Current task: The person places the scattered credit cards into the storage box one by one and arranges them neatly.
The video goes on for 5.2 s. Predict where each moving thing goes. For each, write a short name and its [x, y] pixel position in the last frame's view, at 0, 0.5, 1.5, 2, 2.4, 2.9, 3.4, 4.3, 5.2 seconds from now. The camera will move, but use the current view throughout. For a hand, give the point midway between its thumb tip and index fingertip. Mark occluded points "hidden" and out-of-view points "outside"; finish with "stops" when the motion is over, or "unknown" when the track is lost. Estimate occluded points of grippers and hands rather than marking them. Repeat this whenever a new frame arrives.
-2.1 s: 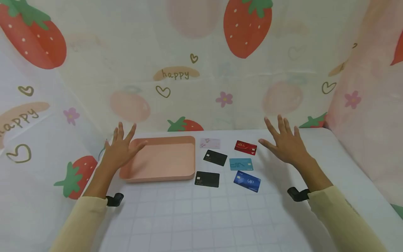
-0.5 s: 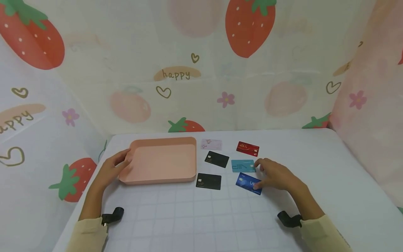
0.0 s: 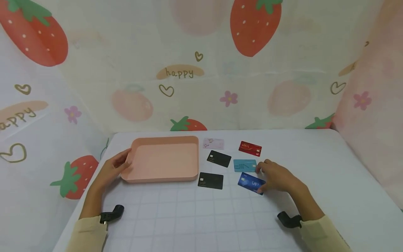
dark blue VIP card: [252, 183] [252, 183] [251, 183] [252, 182] [253, 183] [252, 184] [250, 175] [237, 159] [219, 156]
right hand: [250, 179] [250, 181] [250, 180] [250, 180] [251, 181] [252, 178] [249, 169] [237, 155] [219, 150]

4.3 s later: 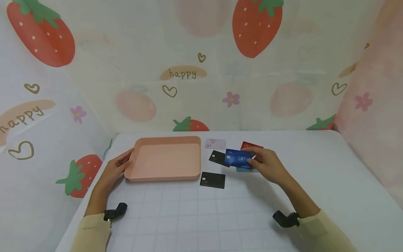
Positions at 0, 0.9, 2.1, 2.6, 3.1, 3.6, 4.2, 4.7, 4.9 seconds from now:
dark blue VIP card: [239, 159] [221, 155] [199, 156] [191, 155] [184, 154] [178, 154] [174, 156] stops
right hand: [239, 155] [222, 150] [200, 148] [193, 149] [187, 148] [181, 148] [177, 149] stops

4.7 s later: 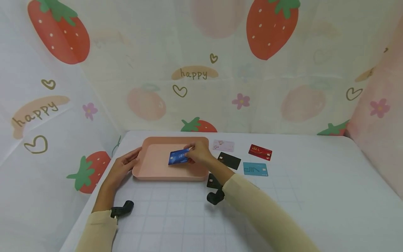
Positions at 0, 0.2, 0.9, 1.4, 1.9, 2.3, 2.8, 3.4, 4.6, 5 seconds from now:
dark blue VIP card: [180, 157] [180, 157] [175, 157] [172, 157] [169, 155] [168, 151] [163, 151] [157, 151] stops
right hand: [183, 150] [183, 150] [180, 151] [178, 150] [178, 149] [178, 145] [172, 145] [164, 146] [170, 144] [174, 144]

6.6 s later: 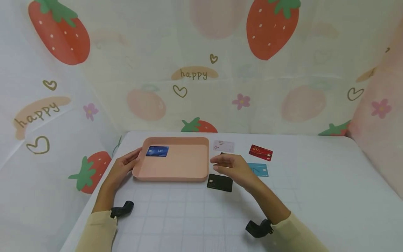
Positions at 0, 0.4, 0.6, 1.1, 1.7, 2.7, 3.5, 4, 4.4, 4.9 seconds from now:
right hand: [209, 162] [215, 166] [217, 167] [219, 171] [221, 180] [222, 183] [222, 179] [223, 177] [223, 175] [224, 172]

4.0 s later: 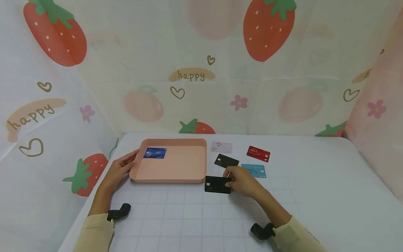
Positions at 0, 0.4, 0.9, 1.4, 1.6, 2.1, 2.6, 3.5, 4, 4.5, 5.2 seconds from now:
black credit card: [218, 185] [219, 183] [220, 181] [219, 180] [218, 177] [211, 170] [205, 166] [196, 162] [191, 157] [186, 155] [183, 154]
right hand: [221, 179] [221, 176] [222, 173] [221, 171] [219, 169] [214, 163] [208, 159] [200, 155] [194, 151] [191, 150] [185, 148]

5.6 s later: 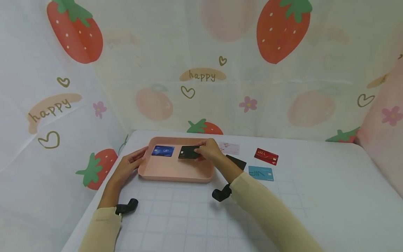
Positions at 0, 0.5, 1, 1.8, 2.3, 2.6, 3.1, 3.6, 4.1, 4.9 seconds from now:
right hand: [192, 147] [191, 147] [191, 147] [190, 147] [189, 146] [189, 146] [188, 145] [190, 145] [189, 144] [186, 142]

